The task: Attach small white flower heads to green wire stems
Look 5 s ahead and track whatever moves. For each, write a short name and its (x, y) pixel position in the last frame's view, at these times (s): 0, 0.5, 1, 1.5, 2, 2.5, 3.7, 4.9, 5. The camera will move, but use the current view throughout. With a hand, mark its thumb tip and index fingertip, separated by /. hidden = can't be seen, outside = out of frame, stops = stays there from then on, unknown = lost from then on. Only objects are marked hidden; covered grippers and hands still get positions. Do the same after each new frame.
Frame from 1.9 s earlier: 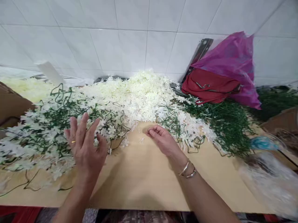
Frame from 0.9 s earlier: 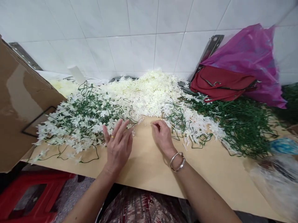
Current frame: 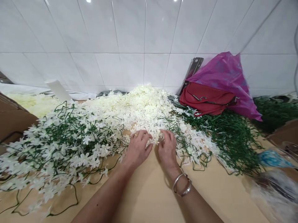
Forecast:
small white flower head: hidden hidden (142, 130) (142, 132) (143, 134) (145, 133) (136, 163) (139, 160) (139, 161)
left hand: (151, 142)/(152, 138) (139, 131)/(142, 129) (143, 132)/(144, 127) (145, 132)/(144, 128) (145, 133)/(145, 132) (143, 132)/(147, 130) (135, 163)/(132, 157) (139, 163)/(136, 161) (139, 163)/(135, 159)
right hand: (161, 141)/(158, 131) (153, 140)/(151, 142) (161, 137)/(159, 135) (160, 137)/(159, 137) (150, 153)/(151, 155) (153, 143)/(155, 144) (144, 159)/(145, 160) (143, 162)/(141, 165) (143, 161)/(142, 164)

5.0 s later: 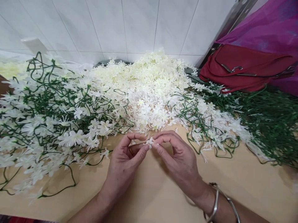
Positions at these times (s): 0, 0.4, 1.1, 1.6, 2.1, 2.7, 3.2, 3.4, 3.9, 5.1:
left hand: (150, 145)/(144, 140) (150, 146)/(145, 144) (148, 148)/(149, 148) (148, 149)/(151, 150) (147, 150)/(151, 148) (145, 141)/(143, 141) (150, 146)/(150, 145) (151, 147)/(151, 146) (151, 146)/(151, 147) (149, 145)/(150, 144)
right hand: (155, 143)/(155, 147) (153, 145)/(154, 149) (154, 145)/(155, 148) (157, 146)/(157, 151) (154, 144)/(158, 152) (155, 144)/(159, 148) (154, 143)/(157, 149) (154, 144)/(157, 150) (154, 144)/(156, 148) (157, 142)/(157, 147)

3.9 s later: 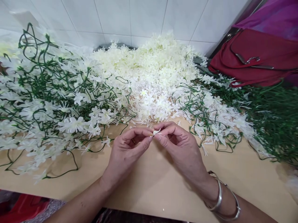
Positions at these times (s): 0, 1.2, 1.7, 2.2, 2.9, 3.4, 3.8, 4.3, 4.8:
small white flower head: (156, 132) (158, 134) (159, 175) (188, 138) (170, 128) (180, 124) (181, 123) (176, 131) (174, 133)
green wire stem: hidden hidden hidden hidden (160, 136) (167, 143) (167, 140) (158, 142) (157, 148)
right hand: (156, 134)/(159, 139) (160, 133)/(160, 138) (164, 182)/(156, 181) (185, 140)/(184, 144) (173, 124)/(173, 124) (181, 123)/(181, 123) (183, 121)/(183, 121) (177, 129)/(176, 129) (174, 132)/(172, 133)

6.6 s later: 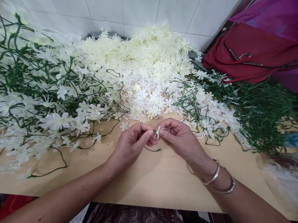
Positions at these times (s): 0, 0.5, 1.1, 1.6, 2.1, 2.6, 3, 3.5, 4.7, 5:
green wire stem: (146, 147) (145, 154) (147, 145) (141, 145) stops
small white flower head: hidden hidden hidden (168, 113) (171, 113) (156, 126) (159, 123) (155, 128) (141, 120) (142, 122)
left hand: (155, 130)/(154, 136) (156, 132)/(154, 139) (150, 132)/(153, 130) (143, 130)/(150, 123) (145, 128)/(153, 122) (152, 127)/(153, 127) (141, 119)/(141, 114) (149, 126)/(151, 128) (140, 120)/(138, 122) (141, 122)/(141, 123)
right hand: (157, 131)/(158, 131) (156, 131)/(161, 133) (181, 112)/(179, 114) (174, 110)/(167, 111) (172, 114)/(169, 115) (155, 131)/(157, 123) (161, 124)/(162, 123) (163, 125)/(161, 125) (148, 125)/(145, 127) (147, 124)/(147, 128)

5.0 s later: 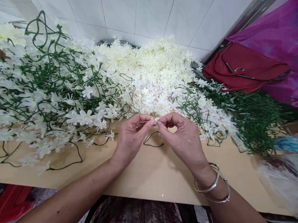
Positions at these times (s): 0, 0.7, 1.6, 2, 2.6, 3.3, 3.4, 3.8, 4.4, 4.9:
small white flower head: (163, 130) (163, 130) (145, 141) (170, 140) (169, 143) (167, 143) (167, 143) (168, 143) (167, 144) hidden
green wire stem: (146, 144) (146, 144) (148, 129) (150, 142) (150, 145) (150, 146) (150, 145) (152, 144) (151, 146) hidden
small white flower head: (155, 122) (162, 118) (167, 122) (165, 125) (162, 127) (159, 129) (160, 128) (161, 127) (160, 129) hidden
left hand: (155, 121)/(154, 123) (159, 125)/(159, 122) (157, 127)/(156, 127) (157, 128)/(156, 128) (157, 130)/(156, 133) (155, 129)/(155, 133) (156, 129)/(155, 133) (155, 129)/(156, 132) (157, 130)/(157, 134) (119, 102)/(145, 102)
right hand: (160, 124)/(159, 127) (165, 118)/(164, 120) (166, 123)/(164, 123) (163, 125)/(162, 127) (160, 128)/(162, 130) (156, 129)/(160, 130) (158, 128)/(160, 129) (160, 128)/(160, 127) (158, 130)/(162, 129) (165, 121)/(162, 121)

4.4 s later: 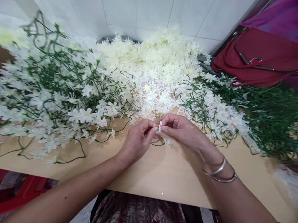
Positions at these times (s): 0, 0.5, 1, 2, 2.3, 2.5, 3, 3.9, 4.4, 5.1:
small white flower head: hidden hidden hidden hidden hidden hidden (181, 103) (158, 120) (157, 115) (152, 112)
green wire stem: hidden hidden hidden hidden hidden hidden hidden hidden (194, 85) (178, 102)
left hand: (158, 128)/(157, 132) (116, 100)/(145, 100) (154, 99)/(152, 90) (170, 112)/(172, 107) (162, 106)/(165, 103) (170, 107)/(173, 103) (177, 103)/(174, 106) (158, 118)/(153, 122) (158, 116)/(154, 109) (152, 111)/(149, 112)
right hand: (158, 128)/(163, 128) (165, 119)/(162, 119) (160, 111)/(160, 106) (172, 114)/(176, 113) (190, 106)/(190, 103) (182, 105)/(180, 101) (187, 105)/(189, 106) (162, 120)/(163, 121) (201, 92)/(199, 92) (187, 87)/(189, 88)

